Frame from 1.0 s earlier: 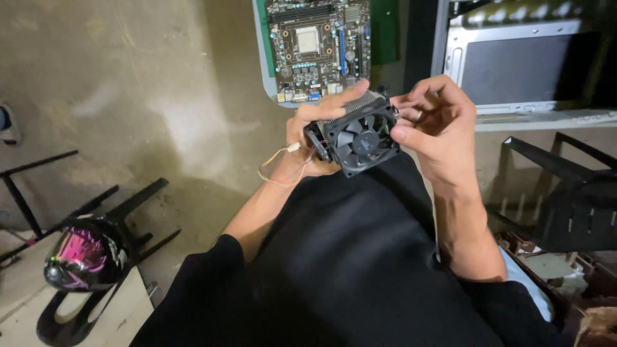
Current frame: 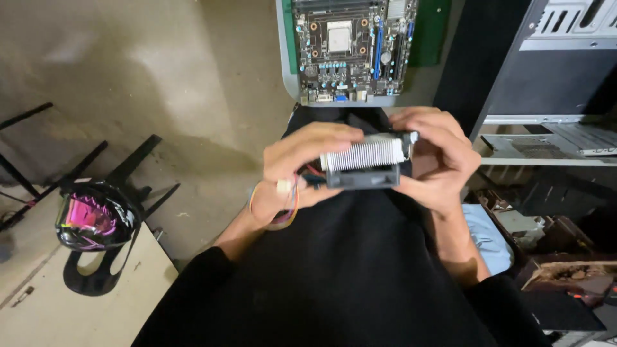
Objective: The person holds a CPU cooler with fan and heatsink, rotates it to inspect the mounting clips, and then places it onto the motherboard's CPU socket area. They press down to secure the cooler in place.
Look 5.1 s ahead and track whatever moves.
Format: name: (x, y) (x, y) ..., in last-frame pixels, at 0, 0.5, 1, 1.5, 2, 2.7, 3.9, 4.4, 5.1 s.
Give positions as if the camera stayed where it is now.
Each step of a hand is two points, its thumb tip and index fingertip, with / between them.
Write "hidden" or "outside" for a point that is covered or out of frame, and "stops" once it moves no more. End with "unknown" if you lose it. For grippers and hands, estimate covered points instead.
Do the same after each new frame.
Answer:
CPU cooler with black fan and heatsink: (364, 161) (347, 204) (329, 256) (336, 274) (331, 195) (347, 60) (340, 23) stops
left hand: (355, 188)/(352, 147) (312, 232)/(338, 199) (294, 268)/(319, 234) (300, 290)/(333, 257) (326, 224)/(319, 172) (343, 67)/(311, 36) (333, 31)/(313, 12) (332, 28)/(311, 44) (329, 31)/(316, 22)
right hand: (372, 181)/(406, 125) (391, 191)/(383, 178) (369, 260)/(361, 228) (379, 276)/(368, 251) (370, 210)/(375, 174) (355, 73)/(386, 44) (352, 36)/(374, 6) (358, 25)/(374, 13) (358, 32)/(374, 23)

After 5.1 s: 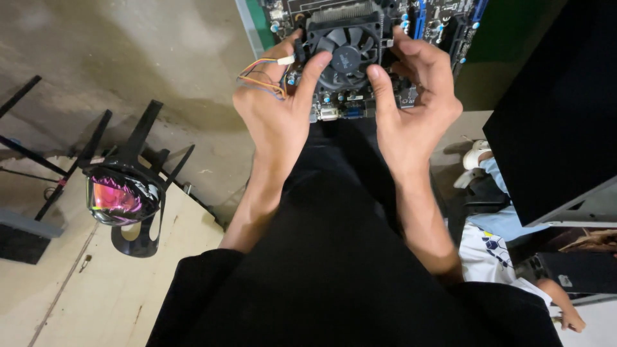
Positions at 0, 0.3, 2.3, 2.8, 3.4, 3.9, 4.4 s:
left hand: (324, 58)/(302, 39) (300, 64)/(272, 43) (359, 57)/outside (363, 54)/(378, 4) (368, 45)/outside (366, 51)/outside (367, 47)/outside
right hand: (374, 65)/(402, 47) (373, 62)/(408, 45) (409, 19)/(418, 3) unknown

